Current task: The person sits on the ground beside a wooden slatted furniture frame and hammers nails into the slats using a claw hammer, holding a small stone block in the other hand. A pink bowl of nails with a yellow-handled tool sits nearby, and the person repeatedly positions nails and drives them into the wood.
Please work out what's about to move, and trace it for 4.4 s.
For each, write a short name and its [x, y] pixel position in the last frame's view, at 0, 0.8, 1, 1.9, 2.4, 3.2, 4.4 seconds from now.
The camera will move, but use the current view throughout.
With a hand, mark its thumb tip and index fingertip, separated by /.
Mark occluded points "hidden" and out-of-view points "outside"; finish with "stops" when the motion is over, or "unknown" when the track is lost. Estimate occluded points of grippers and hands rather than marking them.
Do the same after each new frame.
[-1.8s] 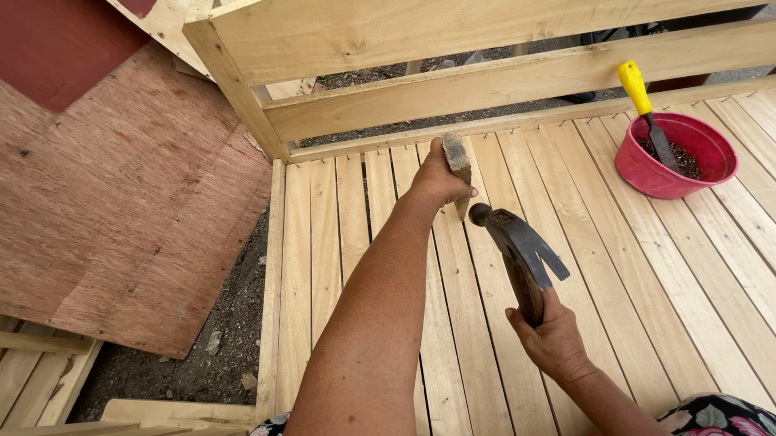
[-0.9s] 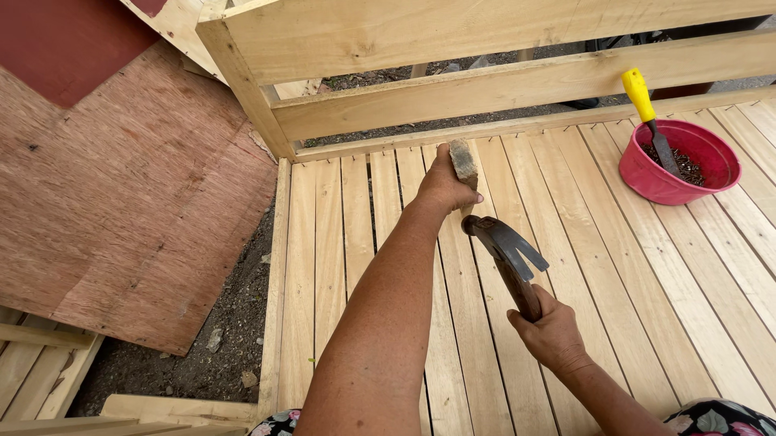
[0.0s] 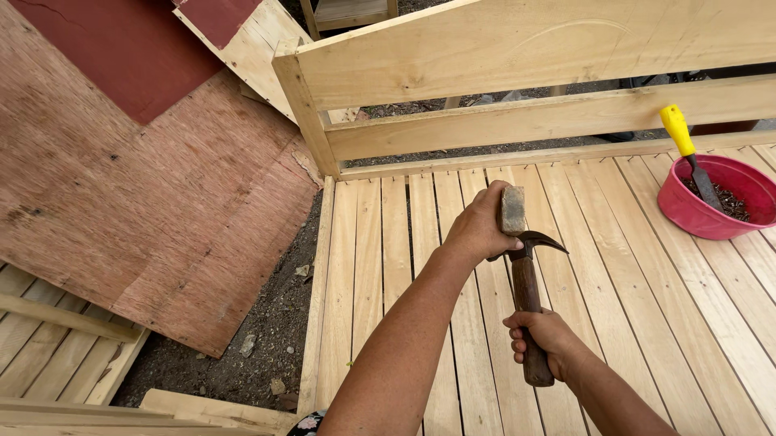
claw hammer with wooden handle: [526, 291] [442, 284] [442, 289] [442, 285] [416, 202] [377, 190] [382, 188]
wedge-shaped wooden block: [512, 212] [344, 220] [339, 218] [346, 203] [356, 189] [351, 198] [350, 196]
left hand: [522, 251]/[509, 193] [364, 241]/[343, 201] [362, 236]/[337, 197] [367, 227]/[349, 185] [373, 218]/[360, 169] [368, 214]/[353, 173] [366, 216]/[349, 169]
right hand: [508, 320]/[518, 322] [437, 322]/[443, 318] [437, 325]/[445, 322] [439, 322]/[446, 317] [415, 250]/[428, 244] [401, 233]/[404, 227] [419, 235]/[417, 231]

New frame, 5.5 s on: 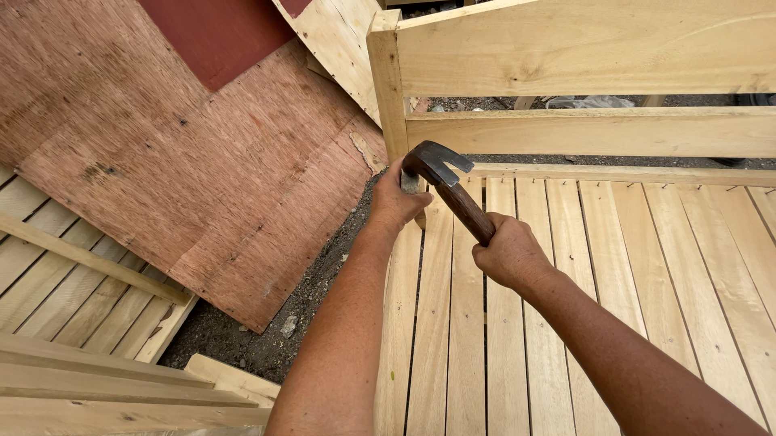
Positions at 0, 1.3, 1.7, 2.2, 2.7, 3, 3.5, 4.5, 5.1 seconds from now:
claw hammer with wooden handle: [457, 199] [449, 197] [478, 196] [479, 252] [453, 172] [435, 198] [440, 192] stops
wedge-shaped wooden block: [412, 188] [408, 194] [405, 192] [400, 199] [397, 192] [398, 192] [400, 192] [403, 185] [398, 185]
left hand: [431, 199]/[411, 160] [424, 203]/[410, 182] [420, 207]/[395, 175] [413, 210]/[400, 186] [410, 202]/[395, 185] [412, 200]/[400, 184] [413, 202]/[399, 184] [416, 195]/[403, 181] [413, 192]/[397, 175]
right hand: [483, 252]/[481, 235] [483, 245]/[479, 239] [489, 250]/[492, 240] [486, 281]/[491, 288] [456, 205]/[467, 213] [443, 221]/[459, 227] [449, 216]/[463, 227] [452, 212]/[464, 226] [453, 210]/[464, 224]

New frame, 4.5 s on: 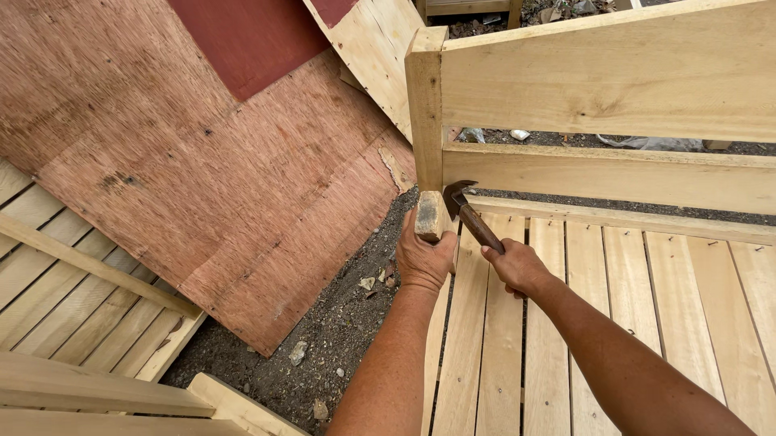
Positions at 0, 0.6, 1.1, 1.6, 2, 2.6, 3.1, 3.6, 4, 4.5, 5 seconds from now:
claw hammer with wooden handle: [475, 224] [475, 220] [482, 247] [536, 271] [504, 276] [519, 293] [536, 289] [531, 275] [528, 273] [526, 277] [530, 299]
wedge-shaped wooden block: [433, 218] [427, 217] [429, 218] [433, 239] [454, 304] [450, 317] [458, 313] [463, 309] [465, 310] [471, 309] [473, 267]
left hand: [446, 231]/[433, 213] [443, 227]/[426, 206] [445, 228]/[426, 201] [446, 274]/[440, 236] [478, 266]/[446, 248] [459, 284]/[464, 296] [465, 281]/[475, 297] [471, 276]/[474, 291] [474, 274]/[476, 286] [480, 273]/[474, 282] [502, 295]/[467, 242]
right hand: [485, 248]/[497, 264] [486, 246]/[497, 262] [491, 270]/[500, 283] [534, 289]/[535, 310] [501, 300]/[509, 317] [519, 313]/[521, 333] [538, 312]/[541, 327] [537, 299]/[539, 323] [538, 299]/[544, 324] [533, 304]/[537, 327] [533, 319]/[535, 343]

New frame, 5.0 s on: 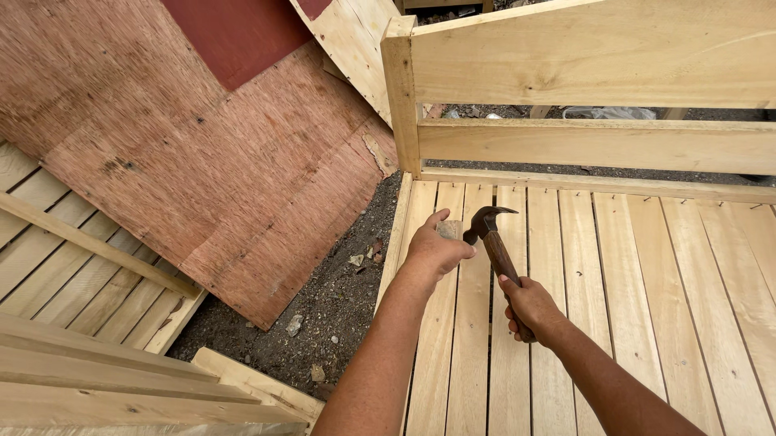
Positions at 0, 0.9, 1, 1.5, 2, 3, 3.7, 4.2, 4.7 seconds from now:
claw hammer with wooden handle: [501, 259] [523, 169] [515, 178] [531, 163] [488, 180] [481, 198] [476, 174] [472, 161] [487, 206]
wedge-shaped wooden block: [450, 231] [437, 192] [436, 192] [435, 207] stops
left hand: [475, 253]/[444, 211] [454, 198]/[441, 194] [455, 197]/[442, 195] [452, 213]/[437, 207] stops
right hand: [504, 277]/[506, 297] [538, 221]/[545, 240] [527, 229]/[536, 245] [547, 209]/[549, 228] [496, 211]/[509, 226] [486, 219]/[498, 236] [480, 208]/[488, 221] [478, 195]/[486, 210] [495, 226]/[506, 244]

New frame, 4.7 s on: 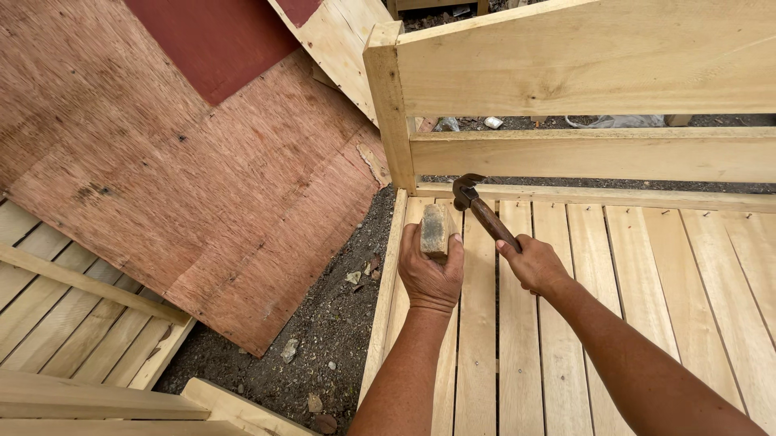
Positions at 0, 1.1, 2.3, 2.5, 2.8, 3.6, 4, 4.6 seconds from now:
claw hammer with wooden handle: [489, 219] [538, 264] [503, 220] [510, 193] [507, 219] [510, 188] [538, 247] [563, 280]
wedge-shaped wooden block: [436, 230] [504, 247] [467, 254] [465, 254] [459, 251] [448, 240] [439, 239] [466, 260]
left hand: [456, 235]/[438, 226] [513, 265]/[479, 222] [479, 268]/[461, 231] [476, 269]/[460, 233] [474, 261]/[456, 226] [464, 255]/[453, 243] [454, 262]/[433, 204] [491, 270]/[469, 229]
right hand: [498, 241]/[511, 259] [541, 289]/[550, 312] [507, 241]/[518, 261] [515, 229]/[523, 246] [512, 243]/[519, 265] [513, 223]/[523, 244] [543, 271]/[557, 291] [562, 306]/[571, 327]

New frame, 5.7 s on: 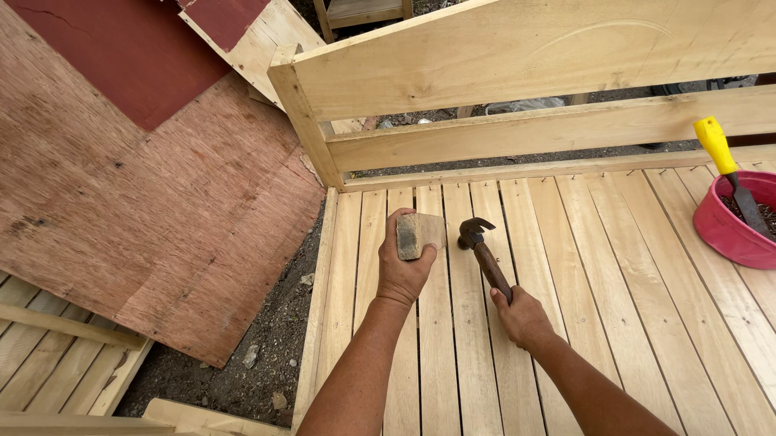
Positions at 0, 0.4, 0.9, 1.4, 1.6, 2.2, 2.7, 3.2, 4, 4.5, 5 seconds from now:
claw hammer with wooden handle: [489, 264] [487, 232] [472, 205] [472, 203] [478, 176] [491, 167] [487, 194] [531, 191] [531, 204] [556, 130] [513, 190]
wedge-shaped wooden block: [417, 236] [421, 209] [427, 209] [431, 206] [431, 202] [431, 207] [445, 211] [470, 203] [466, 192] [455, 192] [451, 195]
left hand: [432, 248]/[416, 214] [435, 218]/[411, 187] [449, 222]/[423, 187] [450, 223]/[423, 191] [450, 223]/[422, 188] [450, 228]/[424, 191] [462, 231]/[438, 197] [486, 225]/[449, 203] [477, 214]/[454, 203] [471, 214]/[456, 208] [468, 220]/[456, 215]
right hand: [493, 290]/[505, 309] [495, 253]/[498, 280] [494, 241]/[512, 257] [491, 240]/[510, 265] [508, 223]/[516, 248] [517, 224]/[518, 244] [515, 243]/[530, 264] [552, 228]/[557, 257] [549, 246]/[555, 275] [575, 190]/[564, 211] [538, 226]/[552, 261]

